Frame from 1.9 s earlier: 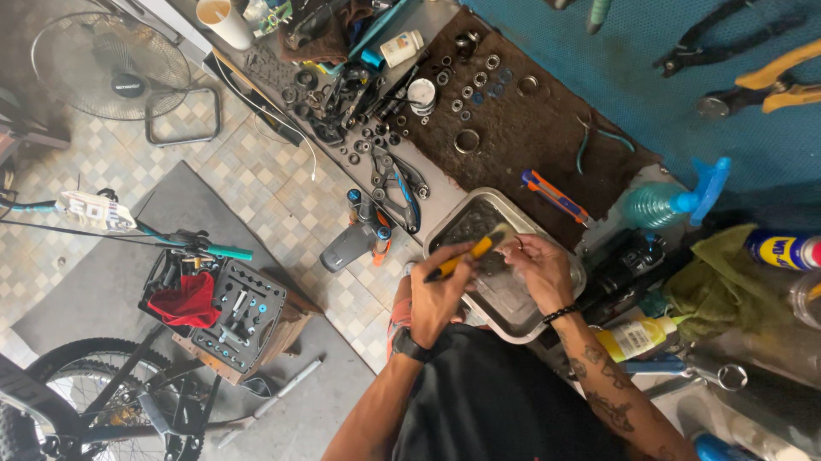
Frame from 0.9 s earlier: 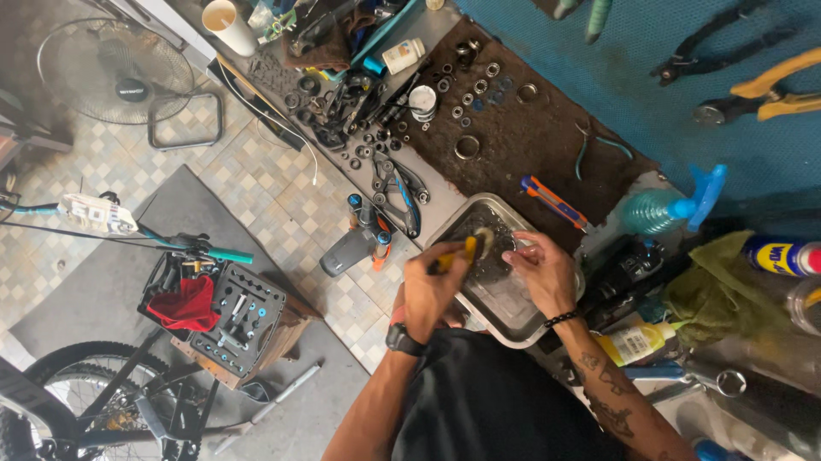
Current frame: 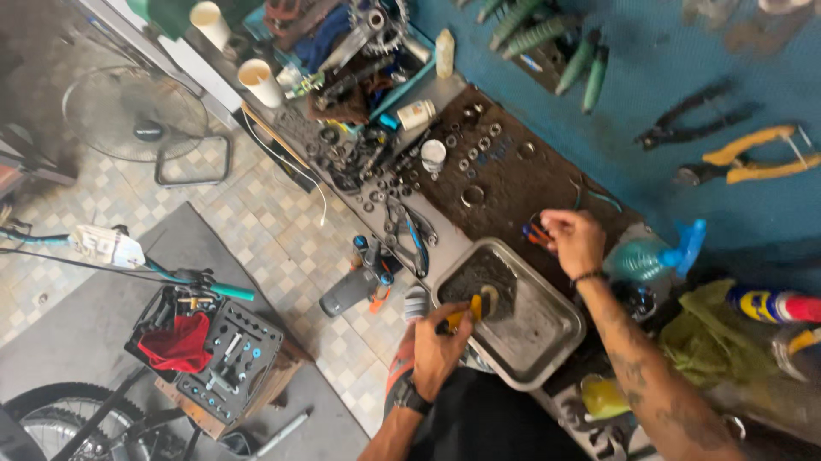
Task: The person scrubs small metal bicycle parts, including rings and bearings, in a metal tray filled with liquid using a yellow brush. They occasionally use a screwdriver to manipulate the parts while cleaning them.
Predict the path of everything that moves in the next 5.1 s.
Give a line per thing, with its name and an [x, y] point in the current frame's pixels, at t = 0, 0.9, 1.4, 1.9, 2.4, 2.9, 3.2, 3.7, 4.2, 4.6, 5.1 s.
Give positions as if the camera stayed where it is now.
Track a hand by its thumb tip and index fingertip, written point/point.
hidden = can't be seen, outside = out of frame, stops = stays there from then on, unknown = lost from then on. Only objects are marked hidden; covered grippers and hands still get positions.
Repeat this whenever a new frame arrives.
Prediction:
yellow-handled brush: [472, 309] [448, 275] [449, 272] [448, 282] [460, 271] stops
orange and blue utility knife: [539, 236] [539, 236] [539, 236] [539, 236] [539, 236] [545, 244] [524, 247] [488, 307] stops
thin metal ring: hidden [536, 148] [578, 151] stops
large metal bearing ring: [472, 196] [472, 196] [472, 196] [477, 208] [534, 330] [488, 316] [502, 316] [520, 332] stops
left hand: [469, 315]/[467, 307] [451, 286]/[451, 283] [458, 286]/[455, 278] [455, 292]/[450, 284] [407, 251]/[385, 232] [542, 228]/[549, 222] [512, 250]/[534, 225] [491, 308]/[503, 292] [490, 313]/[503, 301] [494, 308]/[506, 304] [498, 302]/[509, 305]
right hand: [548, 218]/[546, 213] [536, 166]/[545, 163] [476, 190]/[485, 168] [470, 210]/[476, 195] [543, 331]/[537, 327] [492, 322]/[504, 306] [521, 328]/[532, 306] [548, 348]/[553, 318] stops

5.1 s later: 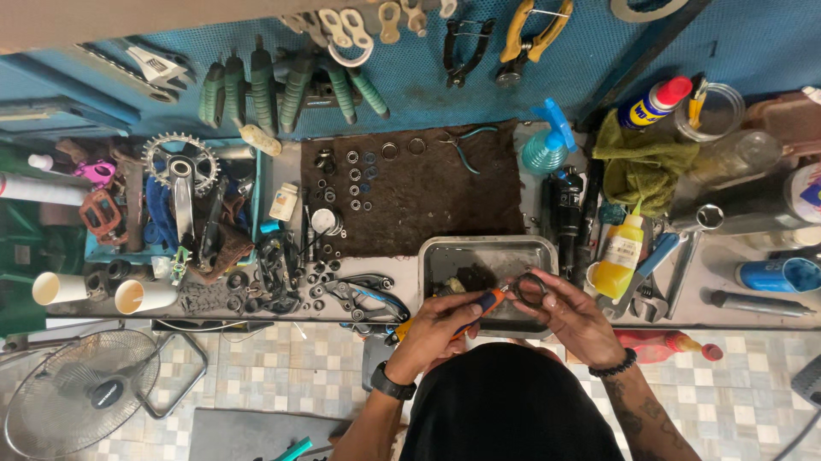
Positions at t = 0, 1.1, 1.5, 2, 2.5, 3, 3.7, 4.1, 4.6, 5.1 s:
orange and blue utility knife: [484, 303] [486, 305] [487, 311] [484, 310] [493, 317] [496, 315] [502, 294] [509, 298] [511, 314] [506, 313]
large metal bearing ring: [530, 289] [531, 292] [531, 290] [528, 291] [534, 291] [525, 290] [569, 290] [560, 287] [556, 296] [553, 297]
left hand: [476, 309]/[489, 297] [482, 311]/[492, 295] [497, 321]/[491, 292] [493, 318]/[483, 289] [492, 329]/[495, 308] [505, 325]/[494, 297] [512, 302]/[502, 281] [511, 313]/[507, 290] [509, 328]/[511, 301] [506, 328]/[505, 300]
right hand: [551, 299]/[533, 272] [552, 299]/[534, 273] [549, 301]/[536, 273] [546, 306]/[540, 274] [545, 314]/[548, 275] [530, 311]/[536, 275] [559, 294]/[575, 277] [583, 293]/[576, 292] [581, 303]/[560, 272] [578, 305]/[559, 274]

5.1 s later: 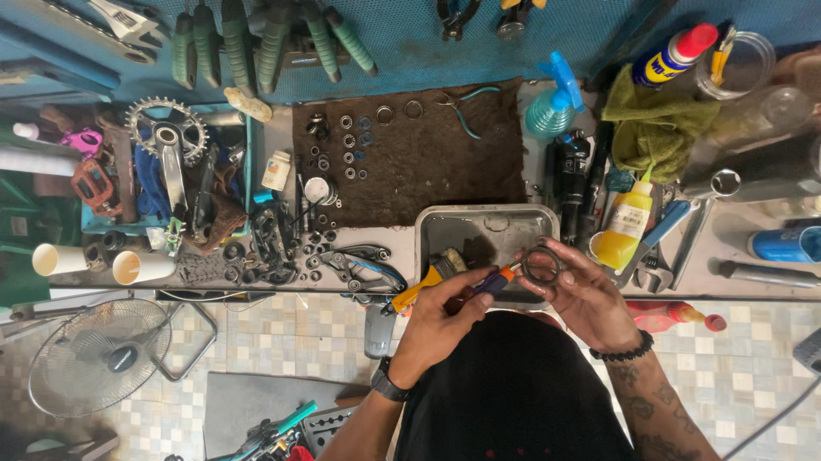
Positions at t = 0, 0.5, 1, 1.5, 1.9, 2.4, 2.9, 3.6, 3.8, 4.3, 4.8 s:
yellow-handled brush: [427, 280] [427, 280] [427, 280] [427, 280] [427, 280] [427, 280] [405, 320] [439, 322] [448, 320] [462, 299] [439, 305]
orange and blue utility knife: [491, 283] [486, 282] [495, 288] [486, 257] [437, 237] [482, 178] [479, 189] stops
large metal bearing ring: [540, 266] [536, 268] [532, 267] [569, 253] [564, 255] [540, 256] [497, 258] [499, 243] [495, 248] [500, 248] [507, 243]
left hand: [488, 298]/[490, 270] [484, 296]/[485, 269] [503, 305]/[495, 265] [492, 268]/[483, 242] [441, 259]/[436, 240] [462, 193]/[458, 172] [418, 293]/[404, 289] [466, 274]/[453, 264] [470, 271]/[456, 263] [479, 272]/[472, 264] [458, 265]/[447, 261]
right hand: [565, 275]/[548, 242] [555, 278]/[541, 245] [551, 279]/[541, 248] [557, 260]/[573, 238] [558, 268]/[573, 245] [543, 269]/[546, 239] [501, 252]/[493, 241] [506, 243]/[491, 227] [505, 250]/[489, 239] [506, 254]/[488, 237] [502, 238]/[501, 228]

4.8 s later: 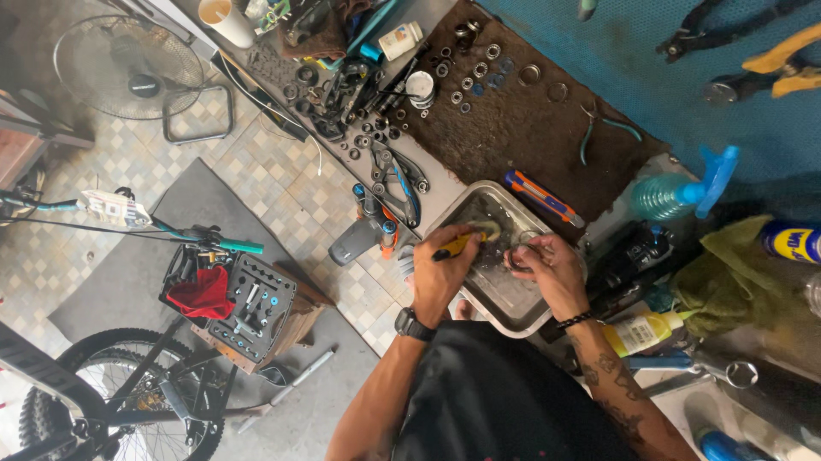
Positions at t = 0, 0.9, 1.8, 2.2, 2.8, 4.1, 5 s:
yellow-handled brush: [464, 242] [478, 250] [491, 261] [478, 256] [483, 257] [487, 243] [489, 251]
large metal bearing ring: [521, 257] [514, 252] [520, 250] [526, 240] [535, 244] [521, 250] [526, 251]
left hand: [476, 236]/[470, 226] [494, 249]/[493, 239] [507, 258]/[503, 242] [501, 248]/[500, 249] [496, 254]/[491, 235] [488, 246]/[489, 233] [499, 256]/[504, 239]
right hand: [522, 250]/[526, 242] [517, 261]/[518, 234] [522, 255]/[522, 230] [527, 249]/[532, 222] [538, 238]/[544, 227] [521, 261]/[523, 232] [520, 257]/[524, 226]

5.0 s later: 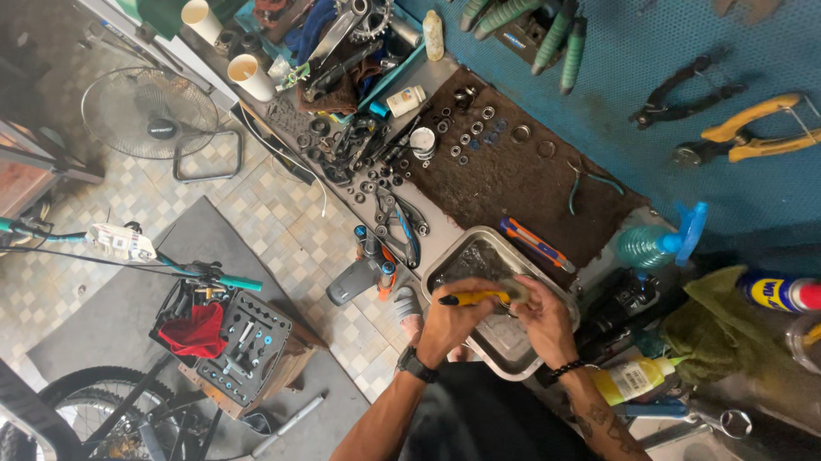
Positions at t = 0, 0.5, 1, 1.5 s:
yellow-handled brush: [482, 297] [467, 288] [481, 296] [474, 288]
left hand: [492, 304]/[497, 288] [476, 291]/[479, 274] [493, 298]/[493, 285] [481, 293]/[484, 282]

